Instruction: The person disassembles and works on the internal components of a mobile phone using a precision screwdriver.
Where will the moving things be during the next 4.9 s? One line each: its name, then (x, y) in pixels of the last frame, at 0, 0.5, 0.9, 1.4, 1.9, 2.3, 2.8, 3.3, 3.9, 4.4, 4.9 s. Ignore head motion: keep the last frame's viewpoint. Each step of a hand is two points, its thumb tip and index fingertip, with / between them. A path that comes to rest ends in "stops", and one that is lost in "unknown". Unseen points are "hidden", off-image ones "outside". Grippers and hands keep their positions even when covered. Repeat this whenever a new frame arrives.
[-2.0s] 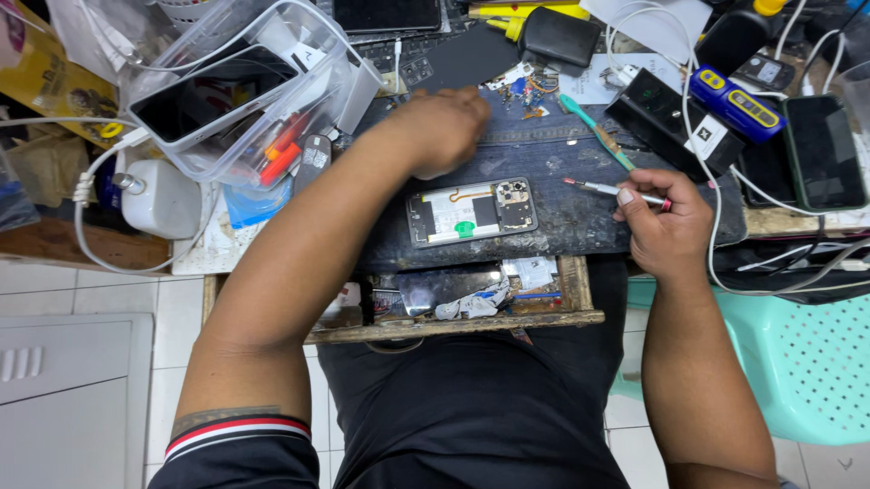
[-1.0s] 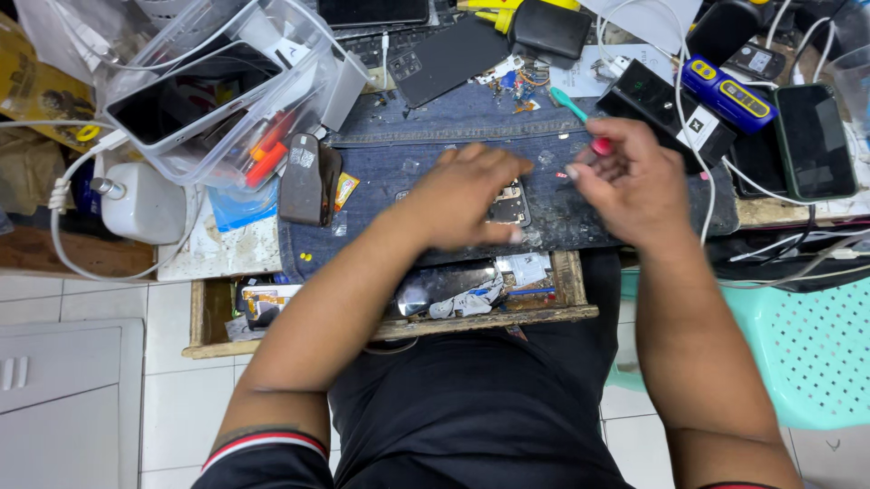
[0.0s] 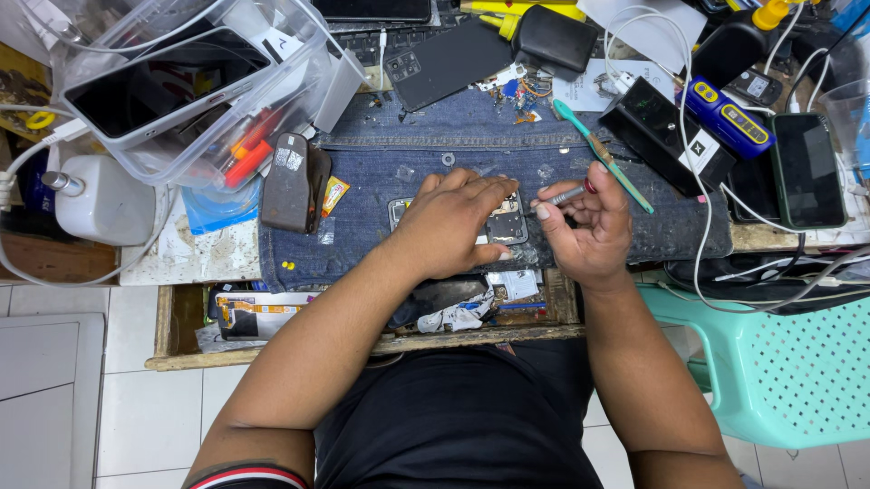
silver precision screwdriver with red cap: (560, 198) (561, 200) (561, 201) (541, 189) (529, 195) (537, 199) (544, 195) (570, 194) (575, 188) (614, 183) (609, 186)
left hand: (504, 259)/(515, 182) (504, 259)/(515, 184) (504, 260)/(515, 185) (509, 233)/(517, 188) (533, 220)/(522, 200) (528, 222)/(530, 202) (523, 227)/(517, 207) (490, 222)/(510, 209) (513, 229)/(512, 220) (423, 177)/(416, 171) (444, 158)/(448, 155)
right hand: (541, 211)/(592, 170) (542, 211)/(594, 171) (541, 211)/(592, 173) (525, 202)/(550, 164) (531, 198)/(540, 168) (529, 210)/(550, 170) (516, 207)/(560, 159) (546, 203)/(594, 164) (561, 190)/(628, 150) (593, 184)/(655, 156) (588, 186)/(648, 157)

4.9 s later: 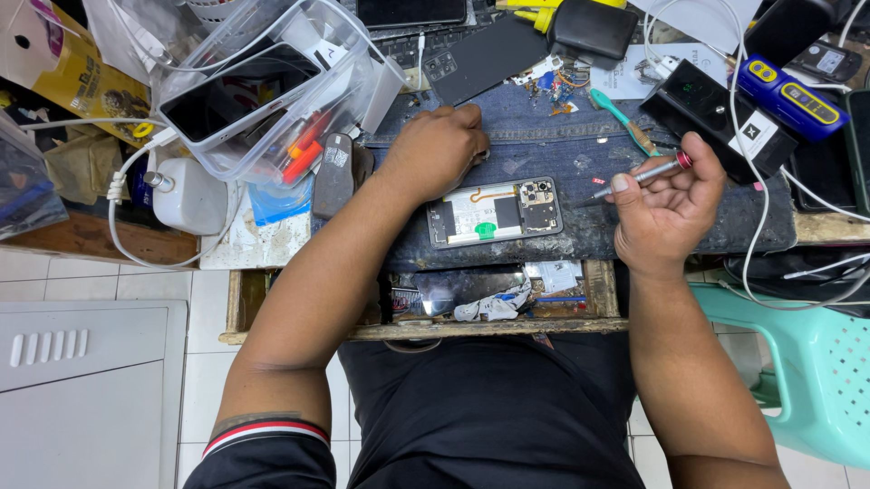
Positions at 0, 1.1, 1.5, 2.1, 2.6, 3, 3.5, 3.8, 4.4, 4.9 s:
silver precision screwdriver with red cap: (642, 178) (590, 213) (577, 210) (566, 214) (555, 218) (565, 212) (563, 211) (575, 207) (579, 200) (632, 200)
left hand: (475, 155)/(479, 152) (539, 243)/(556, 215) (534, 234)/(554, 192) (562, 241)/(550, 219) (560, 237)/(558, 220) (565, 232)/(555, 219) (537, 231)/(553, 212) (512, 230)/(539, 207) (536, 246)/(541, 219) (543, 236)/(548, 229)
right hand: (620, 179)/(683, 147) (582, 214)/(625, 184) (564, 221)/(588, 190) (557, 215)/(576, 188) (551, 221)/(565, 201) (560, 218)/(579, 187) (562, 217)/(571, 187) (571, 220)/(598, 174) (569, 210)/(601, 168) (616, 209)/(675, 170)

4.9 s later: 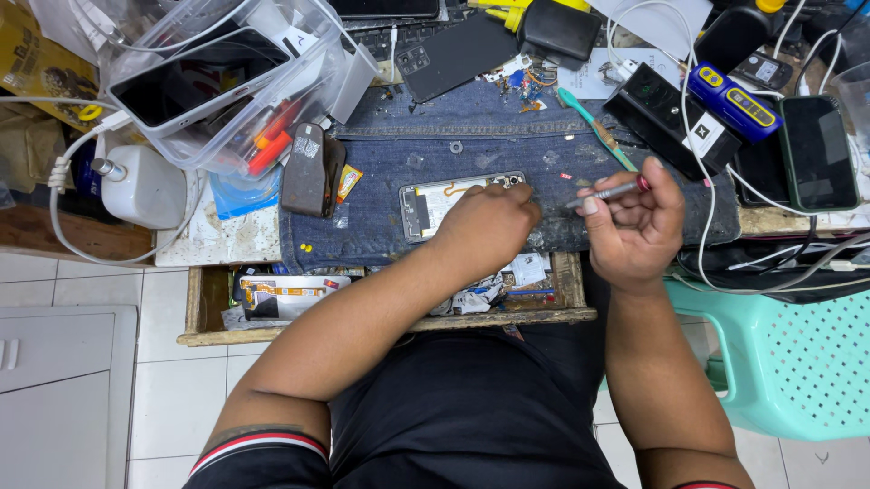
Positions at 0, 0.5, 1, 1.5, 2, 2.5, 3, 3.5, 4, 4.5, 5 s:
silver precision screwdriver with red cap: (605, 194) (630, 200) (625, 197) (623, 203) (622, 196) (625, 197) (575, 205) (537, 212) (530, 210) (533, 209) (538, 205)
left hand: (520, 231)/(524, 223) (536, 226)/(532, 219) (526, 230)/(524, 213) (497, 176)/(500, 166) (526, 214)/(527, 206) (461, 143)/(456, 133) (455, 148)/(454, 140) (523, 223)/(539, 208) (528, 228)/(518, 209) (535, 229)/(520, 209) (534, 242)/(511, 211)
right hand: (589, 203)/(646, 165) (615, 205)/(677, 168) (614, 202)/(676, 165) (612, 207)/(675, 170) (609, 201)/(670, 167) (613, 202)/(672, 170) (563, 215)/(612, 180) (524, 221)/(552, 191) (521, 216)/(530, 185) (523, 210)/(540, 180) (529, 212)/(545, 180)

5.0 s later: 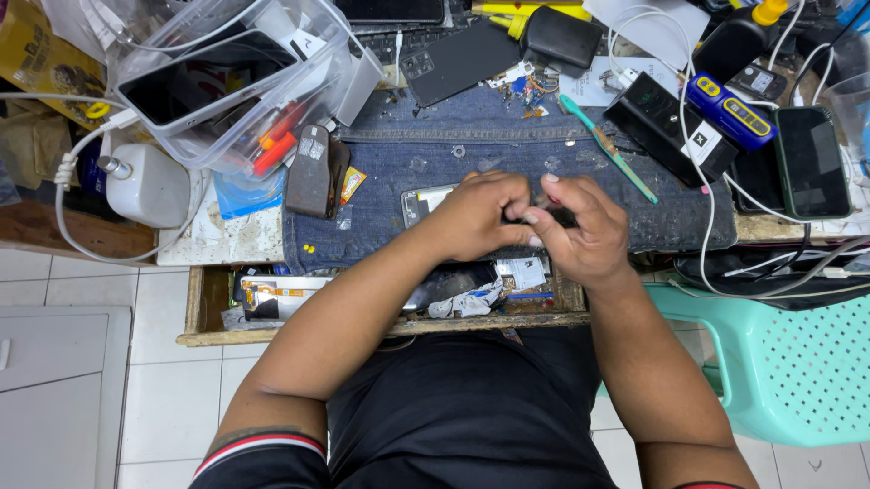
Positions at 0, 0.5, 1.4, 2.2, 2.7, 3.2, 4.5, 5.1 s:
silver precision screwdriver with red cap: (538, 205) (540, 207) (606, 199) (635, 204) (621, 197) (624, 197) (602, 198) (591, 199)
left hand: (534, 243)/(512, 213) (498, 227)/(510, 212) (518, 224)/(523, 216) (500, 211)/(511, 198) (466, 173)/(462, 166) (450, 135)/(441, 131) (429, 158)/(424, 149) (445, 152)/(450, 139)
right hand: (529, 212)/(545, 181) (532, 219)/(550, 174) (591, 205)/(650, 165) (625, 209)/(687, 177) (611, 201)/(671, 167) (611, 203)/(671, 170) (595, 202)/(647, 170) (579, 206)/(631, 170)

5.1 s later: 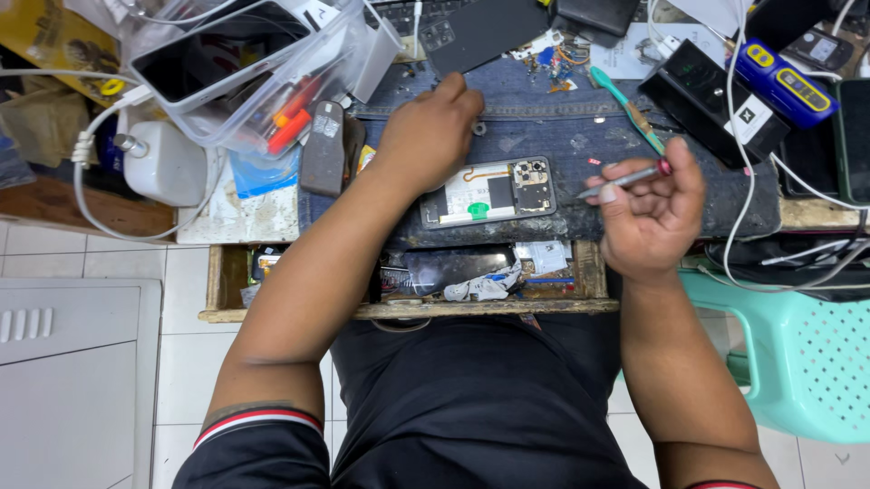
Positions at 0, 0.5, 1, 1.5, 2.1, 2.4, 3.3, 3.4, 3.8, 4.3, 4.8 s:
silver precision screwdriver with red cap: (623, 181) (571, 194) (554, 198) (535, 199) hidden hidden hidden hidden (563, 195) (574, 192) (578, 173)
opened smartphone with exposed internals: (487, 192) (481, 192) (485, 192) (485, 193) (493, 181) (499, 183) (502, 193) (498, 195) (501, 192) (505, 182) (492, 187)
left hand: (465, 124)/(472, 110) (525, 206)/(540, 195) (525, 205)/(535, 197) (520, 215)/(535, 201) (527, 220)/(551, 199) (523, 217)/(556, 197) (554, 210)/(552, 198) (565, 208)/(556, 189) (555, 211)/(560, 193) (558, 217)/(555, 170) (509, 226)/(512, 180)
right hand: (608, 187)/(671, 149) (560, 203)/(601, 162) (539, 206)/(570, 172) (522, 201)/(543, 173) (532, 207)/(544, 183) (535, 227)/(552, 198) (560, 201)/(572, 169) (561, 201)/(571, 173) (556, 204)/(577, 162) (552, 187)/(587, 136) (560, 193)/(602, 131)

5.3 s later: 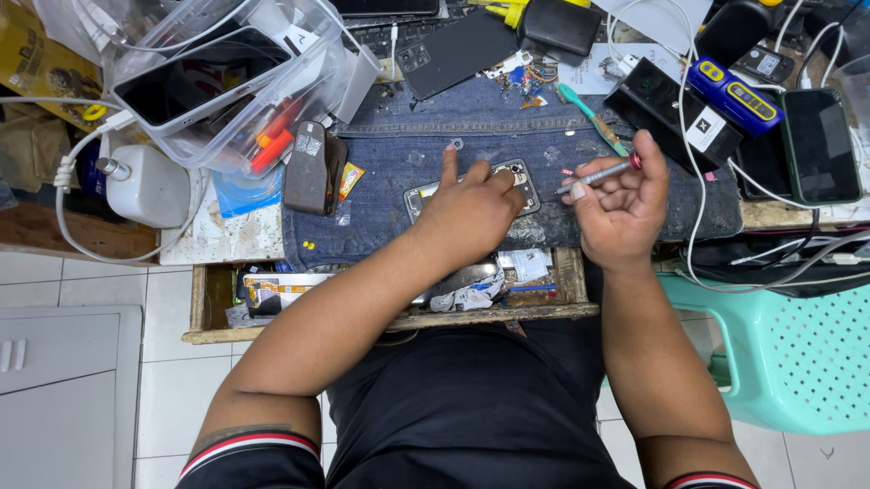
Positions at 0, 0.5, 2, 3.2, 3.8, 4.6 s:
silver precision screwdriver with red cap: (598, 175) (615, 175) (611, 181) (532, 174) (514, 171) (506, 161)
left hand: (503, 214)/(512, 204) (516, 212)/(522, 195) (443, 138)/(449, 129) (454, 248)/(448, 185) (455, 251)/(452, 185) (515, 201)/(509, 169)
right hand: (577, 187)/(640, 139) (593, 183)/(660, 143) (594, 189)/(660, 151) (518, 184)/(549, 142) (503, 181)/(513, 140) (498, 174)/(506, 132)

